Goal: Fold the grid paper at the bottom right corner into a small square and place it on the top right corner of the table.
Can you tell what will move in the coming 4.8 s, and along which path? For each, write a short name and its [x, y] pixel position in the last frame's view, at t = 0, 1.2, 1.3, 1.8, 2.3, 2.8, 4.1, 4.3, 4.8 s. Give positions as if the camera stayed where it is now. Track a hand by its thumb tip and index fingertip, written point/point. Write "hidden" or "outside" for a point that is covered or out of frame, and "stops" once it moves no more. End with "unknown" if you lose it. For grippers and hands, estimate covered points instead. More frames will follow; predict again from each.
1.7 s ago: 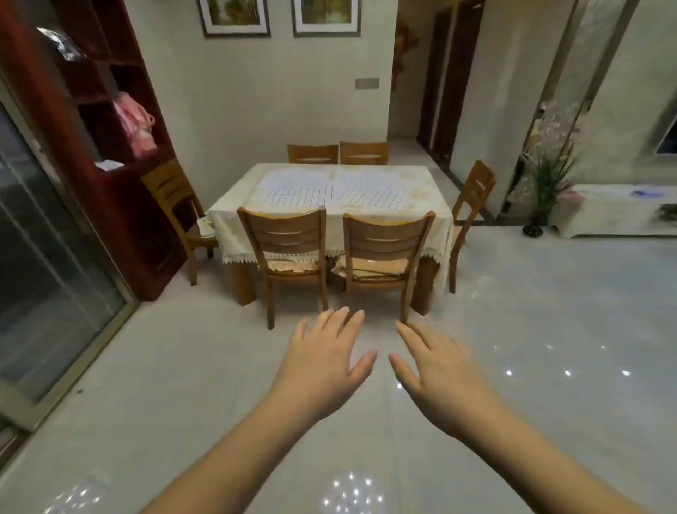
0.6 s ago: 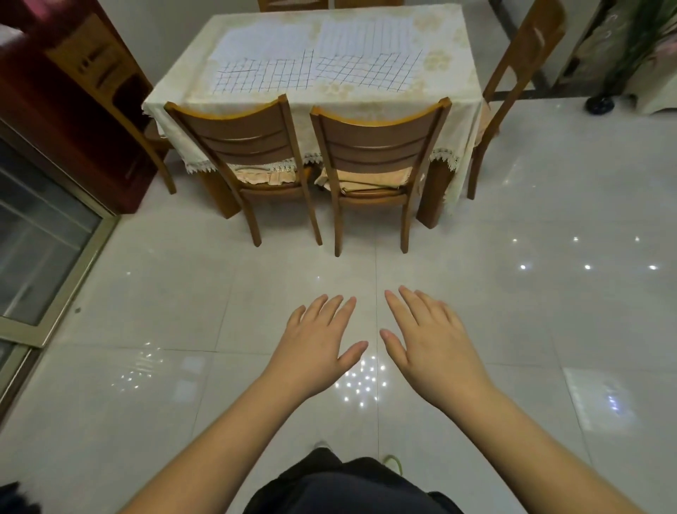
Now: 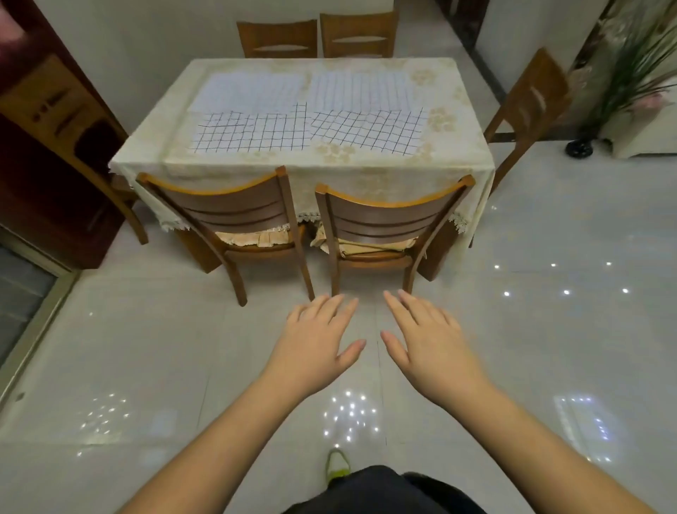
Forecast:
white paper with black grid lines: [368, 130] [368, 130] [368, 130] [368, 130] [368, 130] [368, 130] [365, 141] [358, 142] [355, 133]
left hand: [364, 335]/[355, 294] [385, 148]/[375, 124] [378, 141]/[367, 119] [353, 129]/[349, 113] [356, 136]/[352, 129] [357, 138]/[350, 139] [343, 126]/[346, 122] [337, 118]/[339, 114] [318, 92]/[318, 94]
right hand: [382, 329]/[388, 290] [398, 137]/[400, 123] [392, 135]/[394, 122] [373, 114]/[377, 105] [373, 121]/[375, 115] [377, 125]/[378, 118] [364, 119]/[359, 118] [364, 114]/[362, 117] [391, 96]/[390, 102]

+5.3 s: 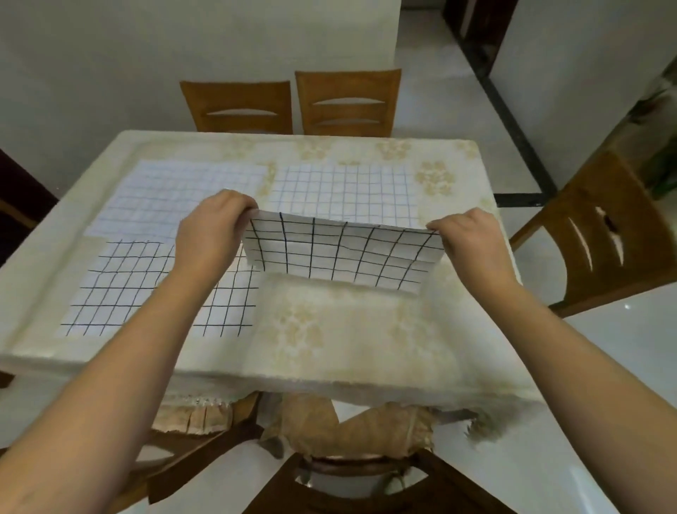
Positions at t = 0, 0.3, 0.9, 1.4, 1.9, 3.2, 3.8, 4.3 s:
white paper with black grid lines: [342, 252] [352, 270] [352, 312] [353, 312] [357, 312] [397, 315] stops
left hand: [251, 208]/[251, 208] [271, 286]/[272, 285] [282, 337]/[283, 330] [278, 336]/[268, 347] [289, 341]/[283, 349] [377, 336]/[374, 315] [391, 341]/[391, 317] [390, 344]/[388, 318]
right hand: [454, 235]/[434, 223] [444, 299]/[430, 292] [395, 371]/[385, 350] [365, 358]/[365, 333] [374, 358]/[378, 331] [422, 344]/[425, 356] [451, 346]/[451, 344] [440, 343]/[443, 328]

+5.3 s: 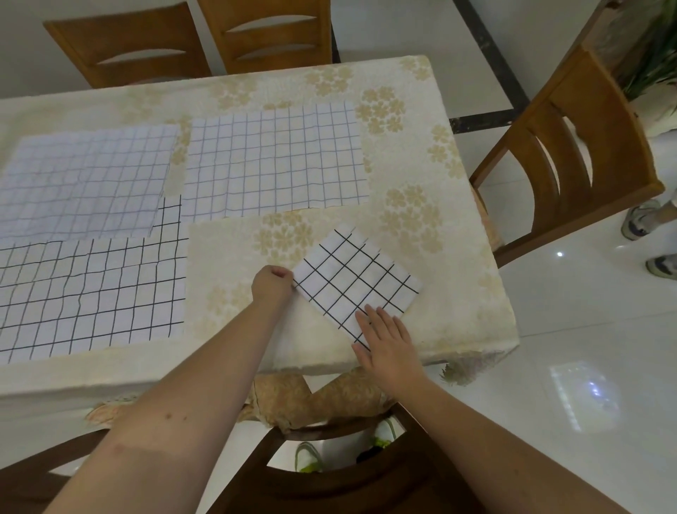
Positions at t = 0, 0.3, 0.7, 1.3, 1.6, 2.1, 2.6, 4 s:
white paper with black grid lines: [354, 283] [345, 286] [323, 288] [350, 305] [350, 306] [348, 308] [352, 304] [341, 296]
left hand: [288, 274]/[288, 275] [278, 279]/[274, 273] [263, 291]/[265, 288] [340, 335]/[343, 332] [348, 346]/[353, 343] [318, 322]/[320, 305] [335, 342]/[316, 310] [310, 327]/[312, 316]
right hand: [355, 341]/[360, 309] [346, 341]/[351, 310] [327, 334]/[331, 304] [388, 326]/[391, 301] [380, 332]/[381, 303] [366, 319]/[365, 292] [333, 317]/[328, 291] [381, 269]/[365, 286]

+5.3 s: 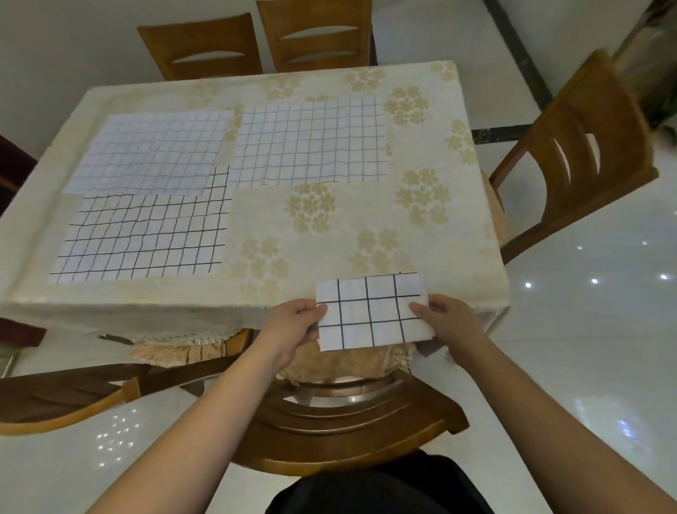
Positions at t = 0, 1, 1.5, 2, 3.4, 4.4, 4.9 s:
white paper with black grid lines: [372, 311] [617, 430] outside outside outside [640, 13] [559, 13]
left hand: [325, 307]/[328, 314] [552, 382]/[547, 382] outside outside outside [614, 15]/[609, 25] [539, 20]/[534, 26]
right hand: [410, 302]/[411, 305] outside outside outside outside [656, 1]/[655, 3] outside/[571, 2]

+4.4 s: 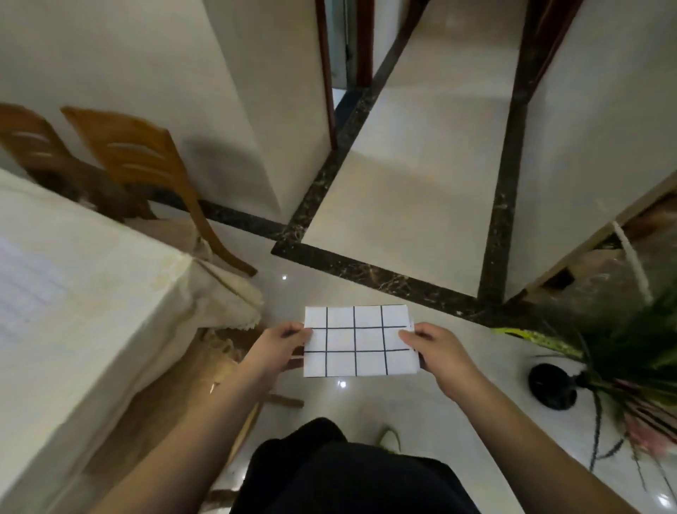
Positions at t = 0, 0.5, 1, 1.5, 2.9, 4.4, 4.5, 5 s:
white paper with black grid lines: [360, 340] [304, 269] [247, 237] [195, 233] [122, 285] [130, 290] stops
left hand: [310, 330]/[312, 336] [266, 270]/[269, 272] [215, 249]/[218, 251] [171, 254]/[174, 257] [85, 316]/[71, 319] [99, 312]/[78, 317] [107, 305]/[90, 312] [163, 273]/[140, 293]
right hand: [399, 330]/[398, 332] [335, 255]/[333, 258] [268, 216]/[266, 214] [209, 209]/[206, 209] [135, 248]/[146, 241] [128, 260]/[112, 259] [128, 259]/[111, 259] [161, 258]/[139, 261]

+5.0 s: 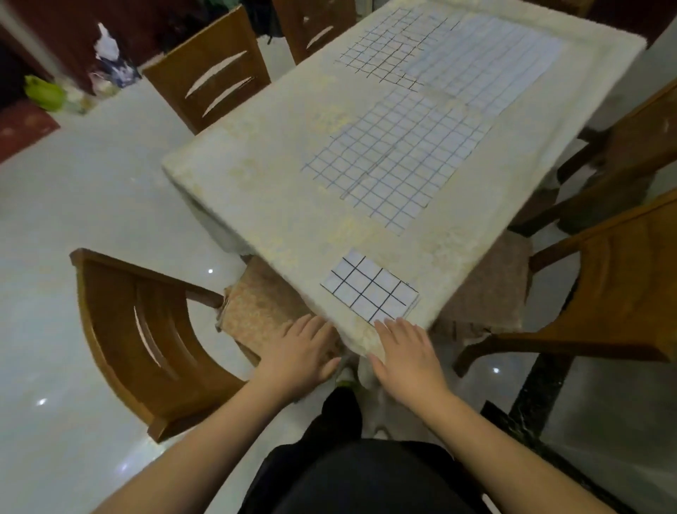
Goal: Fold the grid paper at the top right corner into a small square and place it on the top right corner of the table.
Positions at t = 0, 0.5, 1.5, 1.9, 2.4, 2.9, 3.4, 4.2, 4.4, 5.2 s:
left hand: [340, 355]/[331, 320] [262, 437]/[240, 394] outside outside outside outside outside [34, 86]/[49, 76] [47, 68]/[64, 59] [146, 22]/[167, 18]
right hand: [369, 349]/[377, 316] [279, 414]/[277, 368] outside outside/[9, 422] outside/[1, 343] outside outside/[3, 172] [58, 86]/[79, 85] [68, 64]/[91, 64] [156, 31]/[176, 36]

